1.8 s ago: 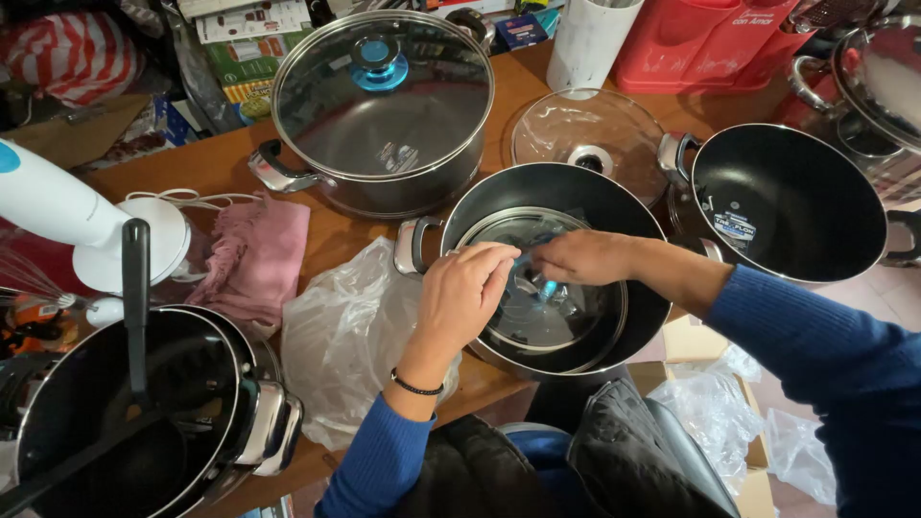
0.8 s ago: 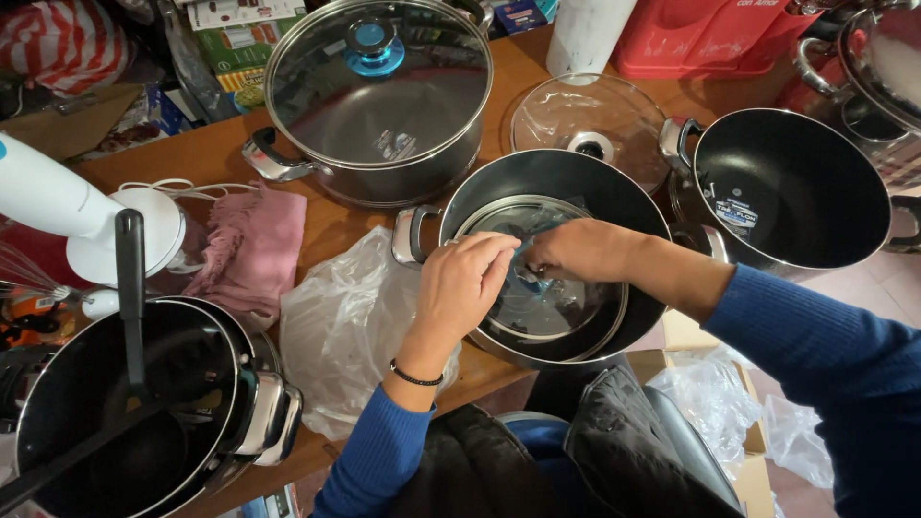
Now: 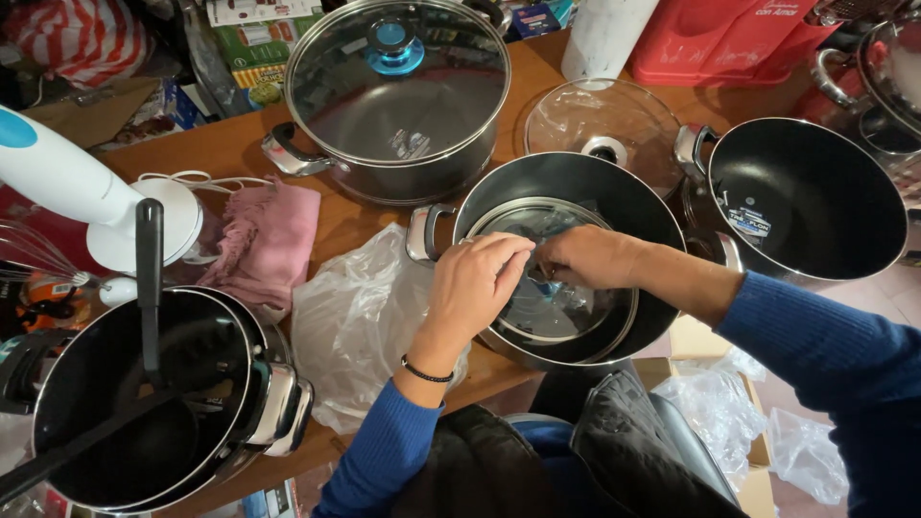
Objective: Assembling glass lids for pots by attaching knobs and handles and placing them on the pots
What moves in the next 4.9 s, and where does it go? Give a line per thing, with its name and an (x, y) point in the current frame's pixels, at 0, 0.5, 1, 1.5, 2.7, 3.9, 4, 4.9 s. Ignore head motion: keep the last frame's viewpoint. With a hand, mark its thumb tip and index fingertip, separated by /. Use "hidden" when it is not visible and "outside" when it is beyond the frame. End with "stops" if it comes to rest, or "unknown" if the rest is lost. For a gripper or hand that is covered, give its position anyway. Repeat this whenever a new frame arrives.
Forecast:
large glass lid with steel rim: (547, 276) (547, 270) (557, 261) (574, 260) (502, 210) (589, 207) (574, 220) (473, 236)
left hand: (529, 251)/(532, 248) (513, 241)/(522, 214) (510, 225)/(488, 182) (543, 198)/(534, 205) (374, 193)/(391, 199) (409, 209)/(444, 216) (381, 241)/(486, 219) (361, 241)/(454, 181)
right hand: (552, 281)/(548, 275) (555, 280)/(555, 272) (575, 281)/(574, 274) (598, 286)/(597, 287) (790, 145)/(781, 134) (722, 211)/(684, 212) (709, 199)/(671, 208) (581, 181)/(573, 138)

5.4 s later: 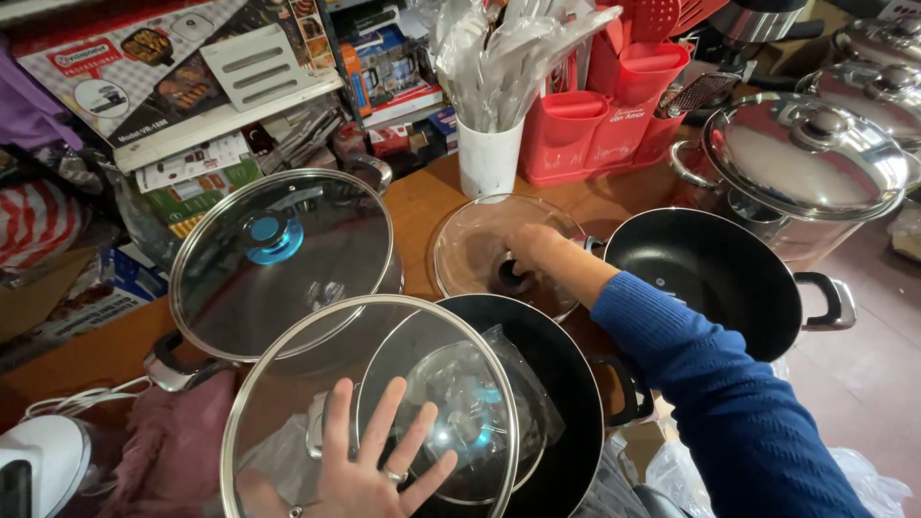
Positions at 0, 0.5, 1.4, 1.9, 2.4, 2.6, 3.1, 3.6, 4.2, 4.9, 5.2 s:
large glass lid with steel rim: (371, 424) (366, 429) (362, 450) (357, 453) (355, 449) (357, 447) (357, 448) (365, 449) (398, 465) (405, 508) (405, 501)
black lid knob with blue metal base: (514, 270) (511, 272) (512, 264) (510, 267) (512, 264) (512, 264) (513, 268) (512, 264) (485, 199) (391, 364) (399, 453)
left hand: (248, 472)/(343, 379) (244, 486)/(339, 385) (223, 492)/(335, 391) (213, 500)/(331, 399) (219, 497)/(331, 400) (218, 494)/(334, 399) (220, 493)/(333, 400) (233, 483)/(342, 397) (267, 484)/(378, 389) (265, 509)/(375, 427) (273, 492)/(373, 426)
right hand: (517, 275)/(515, 255) (505, 285)/(503, 264) (507, 277)/(490, 249) (504, 271)/(497, 251) (520, 245)/(510, 244) (495, 242)/(478, 234) (508, 276)/(500, 255) (515, 267)/(504, 248) (496, 215)/(487, 168) (393, 370)/(361, 336) (387, 438)/(373, 450)

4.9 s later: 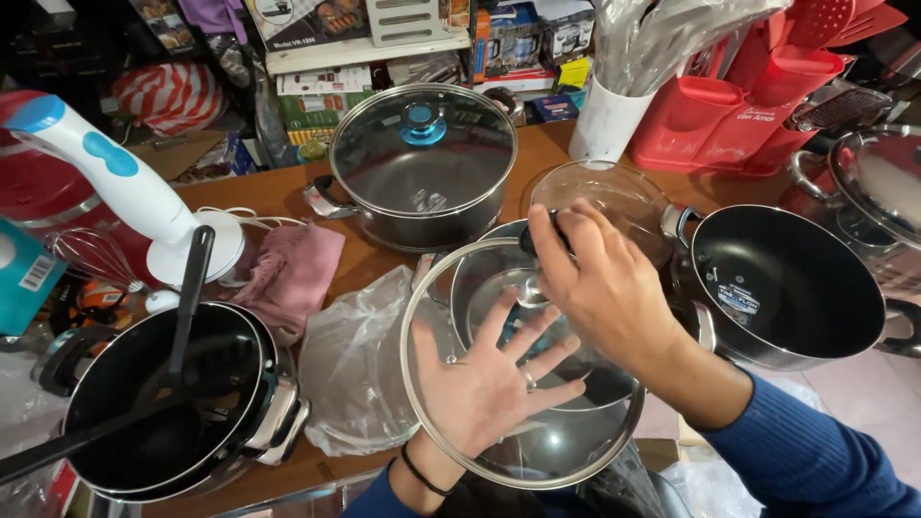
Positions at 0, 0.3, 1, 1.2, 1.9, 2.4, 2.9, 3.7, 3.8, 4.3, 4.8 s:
black lid knob with blue metal base: (547, 245) (543, 308) (531, 320) (531, 322) (528, 334) (528, 336) (527, 337) (528, 340) (529, 342) (533, 345) (540, 349)
right hand: (547, 250)/(537, 210) (539, 292)/(530, 293) (539, 362)/(506, 309) (554, 339)/(522, 291) (545, 362)/(519, 329) (551, 358)/(524, 321) (545, 367)/(518, 330) (557, 352)/(532, 343) (558, 356)/(534, 342) (562, 340)/(519, 314) (548, 342)/(524, 323)

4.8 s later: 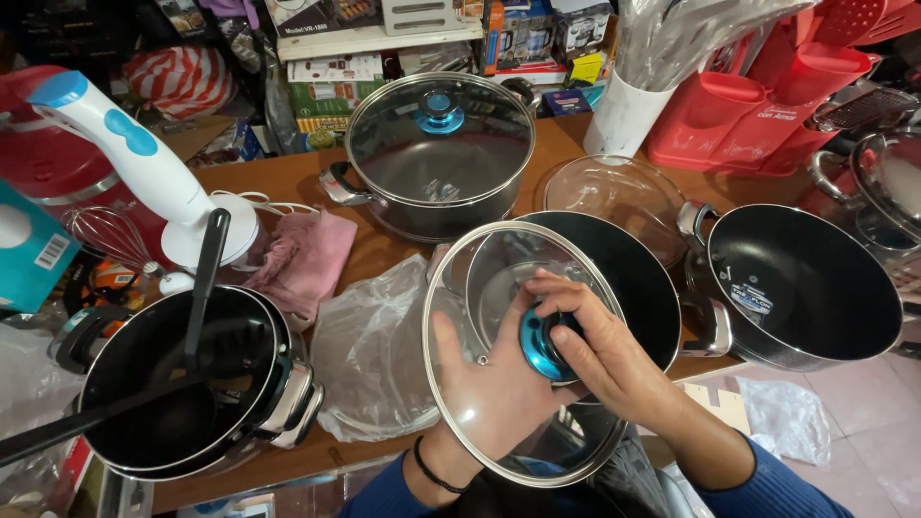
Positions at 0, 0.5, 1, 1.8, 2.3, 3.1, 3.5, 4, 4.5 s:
large glass lid with steel rim: (525, 354) (517, 327) (518, 313) (651, 270) (614, 278) (594, 329) (555, 374) (566, 376) (563, 375)
black lid knob with blue metal base: (553, 340) (554, 317) (561, 299) (645, 258) (612, 263) (582, 303) (538, 354) (549, 365) (550, 362)
left hand: (439, 313)/(536, 274) (440, 307)/(530, 264) (550, 315)/(548, 259) (717, 302)/(672, 245) (613, 304)/(612, 261) (436, 253)/(526, 252) (461, 256)/(554, 279) (470, 264)/(564, 283) (470, 266)/(564, 277)
right hand: (561, 332)/(538, 312) (581, 317)/(575, 302) (574, 357)/(593, 291) (673, 314)/(634, 302) (637, 287)/(621, 273) (618, 322)/(588, 313) (580, 360)/(525, 364) (594, 364)/(549, 364) (585, 379)/(557, 351)

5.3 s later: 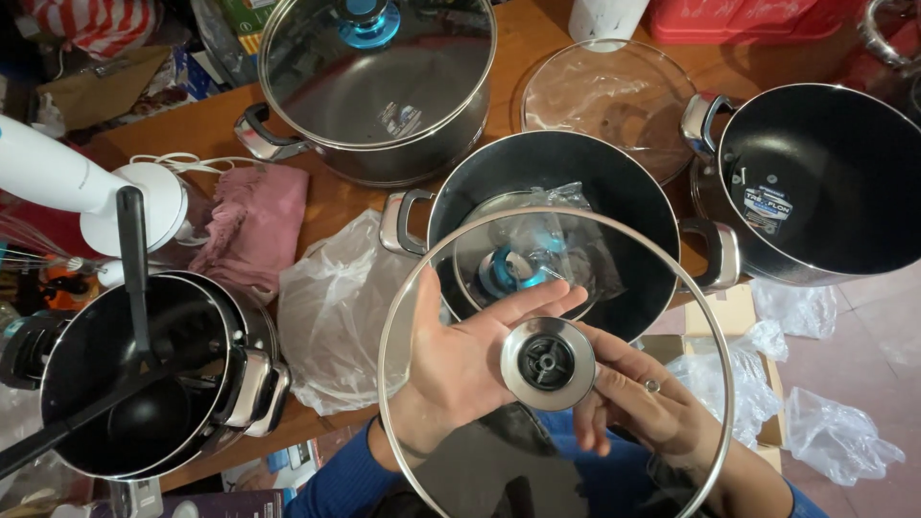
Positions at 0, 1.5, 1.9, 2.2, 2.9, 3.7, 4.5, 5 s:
large glass lid with steel rim: (555, 370) (547, 374) (547, 378) (546, 377) (527, 367) (510, 350) (496, 348) (506, 365)
black lid knob with blue metal base: (547, 361) (538, 366) (535, 368) (534, 367) (519, 357) (514, 353) (497, 351) (508, 365)
left hand: (425, 263)/(566, 287) (414, 273)/(556, 287) (411, 277)/(553, 290) (410, 277)/(551, 290) (399, 278)/(534, 282) (394, 275)/(523, 280) (372, 276)/(507, 280) (375, 285)/(519, 291)
right hand: (596, 368)/(560, 325) (703, 382)/(664, 304) (703, 388)/(666, 307) (704, 388)/(665, 306) (809, 293)/(770, 234) (722, 164)/(718, 166) (711, 170)/(709, 170) (740, 159)/(730, 159)

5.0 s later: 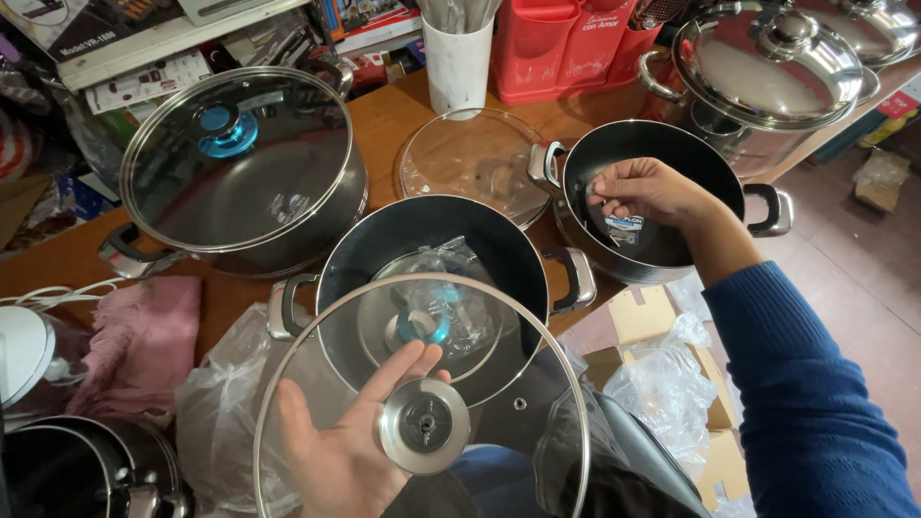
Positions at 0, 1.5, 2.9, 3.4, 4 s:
large glass lid with steel rim: (423, 424) (450, 435) (451, 431) (453, 430) (431, 423)
black lid knob with blue metal base: (424, 424) (440, 435) (441, 430) (444, 428) (432, 422)
small metal screw: (591, 191) (434, 437) (435, 438) (437, 439) (434, 426)
left hand: (278, 379)/(421, 350) (301, 381)/(433, 353) (307, 373)/(436, 349) (309, 372)/(438, 349) (295, 386)/(430, 347)
right hand: (599, 189)/(592, 190) (440, 429)/(436, 433) (455, 436)/(434, 436) (456, 430)/(439, 438) (580, 127)/(585, 118)

